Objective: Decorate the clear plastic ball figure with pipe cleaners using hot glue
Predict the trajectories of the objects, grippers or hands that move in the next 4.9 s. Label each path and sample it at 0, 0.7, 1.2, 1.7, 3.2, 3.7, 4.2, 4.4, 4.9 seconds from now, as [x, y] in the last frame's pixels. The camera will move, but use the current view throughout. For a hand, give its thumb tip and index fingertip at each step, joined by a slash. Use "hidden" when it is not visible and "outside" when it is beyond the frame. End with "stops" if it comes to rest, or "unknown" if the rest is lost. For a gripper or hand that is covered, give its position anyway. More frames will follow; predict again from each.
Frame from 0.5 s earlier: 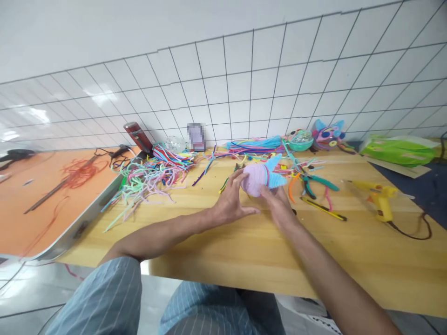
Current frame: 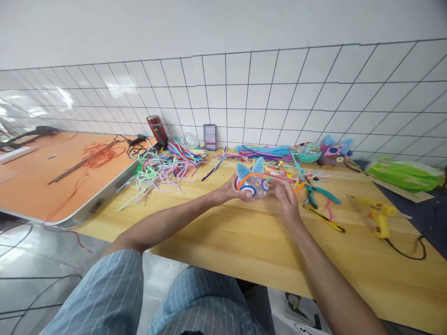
clear plastic ball figure with blue ears: [269, 180] [270, 180] [246, 169] [256, 165] [245, 178] stops
yellow-handled pliers: [240, 178] [246, 175] [242, 173] [245, 176] [254, 191] stops
right hand: [275, 187]/[271, 180] [275, 187]/[275, 178] [253, 170]/[251, 166] [258, 170]/[261, 163] [243, 190]/[255, 174] stops

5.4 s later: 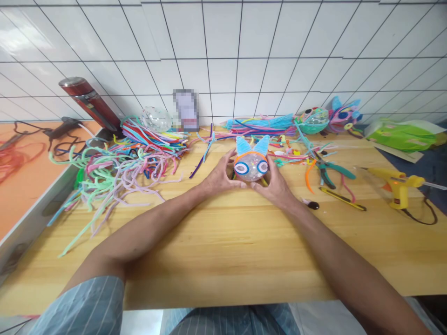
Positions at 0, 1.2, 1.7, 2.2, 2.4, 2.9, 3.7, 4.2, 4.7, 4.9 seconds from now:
left hand: [247, 185]/[239, 153] [248, 182]/[245, 157] [251, 185]/[243, 157] [249, 183]/[243, 157] [249, 188]/[242, 154] [224, 156]/[221, 169] [230, 158]/[220, 175] [233, 163]/[226, 179] stops
right hand: [250, 183]/[264, 154] [251, 178]/[261, 158] [251, 176]/[258, 157] [252, 176]/[260, 156] [254, 176]/[263, 156] [309, 154]/[308, 140] [237, 232]/[250, 239] [238, 227]/[249, 237] stops

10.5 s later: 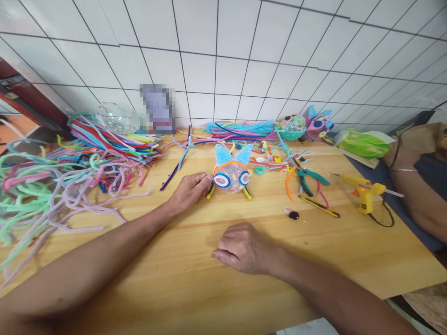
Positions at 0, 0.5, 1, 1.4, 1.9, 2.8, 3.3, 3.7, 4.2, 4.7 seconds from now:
light blue pipe cleaner: [186, 152] [186, 152] [186, 152] [186, 152] [188, 141] [172, 118] [164, 93] [229, 205] [219, 249] [220, 244]
left hand: [213, 176]/[204, 193] [213, 177]/[204, 193] [192, 144]/[187, 167] [172, 143]/[168, 154] [188, 152]/[193, 138] [159, 104]/[152, 111] [140, 73]/[142, 92] [206, 205]/[205, 196] [202, 255]/[202, 241] [190, 261]/[193, 258]
right hand: [212, 252]/[226, 257] [210, 253]/[226, 255] [214, 248]/[227, 255] [214, 248]/[226, 255] [215, 248]/[228, 256] [215, 248]/[227, 257] [216, 249]/[227, 257] [233, 234]/[222, 211] [236, 289]/[239, 293] [255, 264]/[254, 273]

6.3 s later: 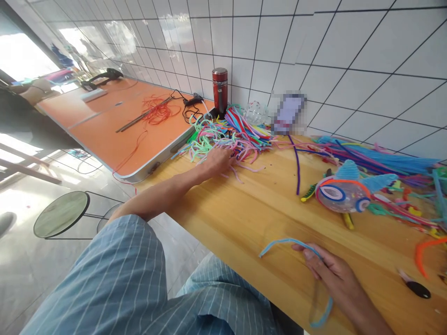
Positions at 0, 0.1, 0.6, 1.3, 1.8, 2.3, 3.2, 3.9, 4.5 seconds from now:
light blue pipe cleaner: [311, 248] [312, 247] [274, 184] [294, 162] stops
left hand: [234, 158]/[231, 158] [234, 158]/[232, 158] [229, 141]/[228, 148] [238, 155]/[237, 157] [238, 161]/[239, 162] [237, 157]/[238, 159] [235, 162]/[242, 163] [231, 155]/[238, 158] [243, 130]/[253, 130]
right hand: [303, 248]/[294, 252] [305, 244]/[294, 248] [263, 152]/[269, 137] [235, 155]/[236, 153] [245, 156]/[243, 156] [245, 156]/[245, 155] [239, 164]/[239, 159] [239, 164]/[236, 162] [239, 165]/[235, 162]

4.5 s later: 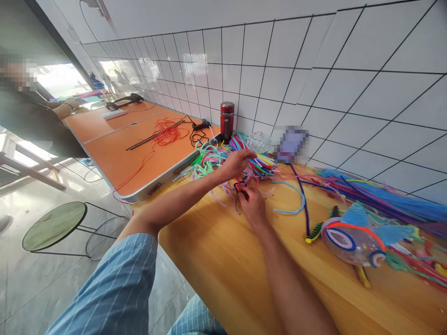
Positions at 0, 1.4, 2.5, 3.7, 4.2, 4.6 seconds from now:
bundle of straight multicolored pipe cleaners: [257, 158] [250, 155] stops
left hand: [246, 158]/[256, 159] [254, 172]/[258, 172] [246, 165]/[254, 161] [251, 173]/[258, 167] [250, 171]/[255, 168] [247, 171]/[253, 170]

